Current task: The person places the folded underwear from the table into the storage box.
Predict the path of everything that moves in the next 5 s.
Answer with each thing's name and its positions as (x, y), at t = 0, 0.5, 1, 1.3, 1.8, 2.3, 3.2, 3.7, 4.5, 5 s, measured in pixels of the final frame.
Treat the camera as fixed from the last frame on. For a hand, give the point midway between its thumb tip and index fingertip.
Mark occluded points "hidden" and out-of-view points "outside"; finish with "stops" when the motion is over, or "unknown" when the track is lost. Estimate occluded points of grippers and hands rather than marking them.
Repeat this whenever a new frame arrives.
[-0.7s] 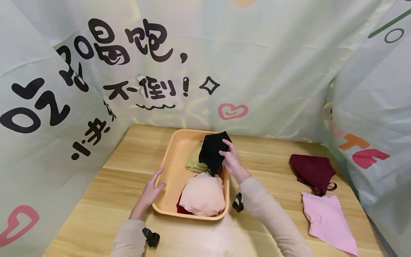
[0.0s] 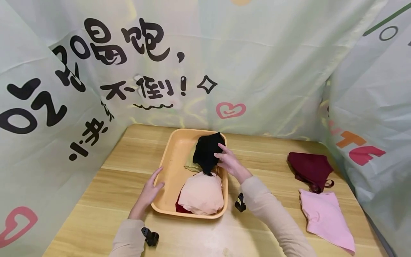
right hand: (220, 149) (225, 151) (227, 161) (229, 166) (238, 169) (251, 172) (273, 179) (284, 189) (321, 199) (335, 204)

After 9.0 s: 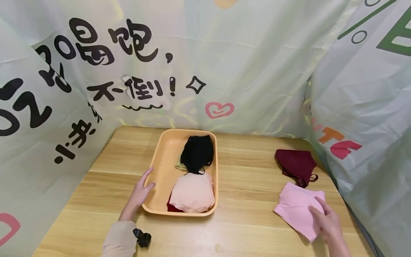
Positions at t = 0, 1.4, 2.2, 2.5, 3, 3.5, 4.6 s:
pink folded underwear: (300, 208) (278, 199) (256, 193) (248, 191) (236, 186) (223, 183) (202, 185)
right hand: (315, 199) (298, 192) (274, 186) (266, 184) (254, 178) (240, 174) (218, 175)

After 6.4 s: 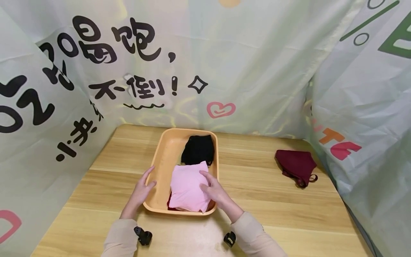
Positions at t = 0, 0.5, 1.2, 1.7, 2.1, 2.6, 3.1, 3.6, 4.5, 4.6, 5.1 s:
right hand: (203, 180) (204, 180) (212, 186) (226, 180) (247, 173) (277, 166) (290, 165) (299, 163) (311, 164) stops

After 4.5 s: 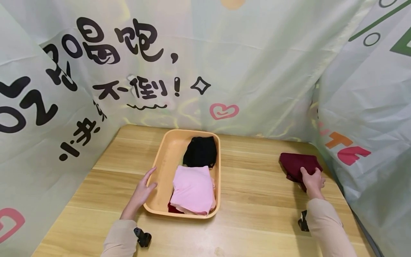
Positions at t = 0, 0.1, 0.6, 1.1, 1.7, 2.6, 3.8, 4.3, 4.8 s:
burgundy folded bra with straps: (299, 166) (299, 166) (298, 166) (298, 164) (298, 163) (295, 162) (294, 164) (294, 165) (293, 161)

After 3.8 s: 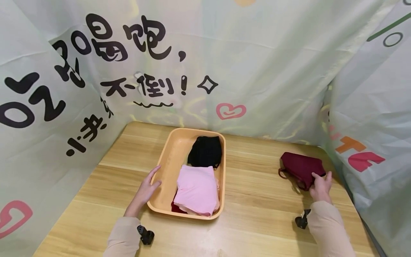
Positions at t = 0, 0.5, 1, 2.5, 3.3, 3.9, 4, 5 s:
burgundy folded bra with straps: (302, 168) (303, 169) (302, 164) (280, 147) (265, 140) (246, 131) (243, 129) (222, 116)
right hand: (326, 172) (320, 169) (321, 165) (301, 150) (288, 145) (269, 134) (266, 132) (240, 119)

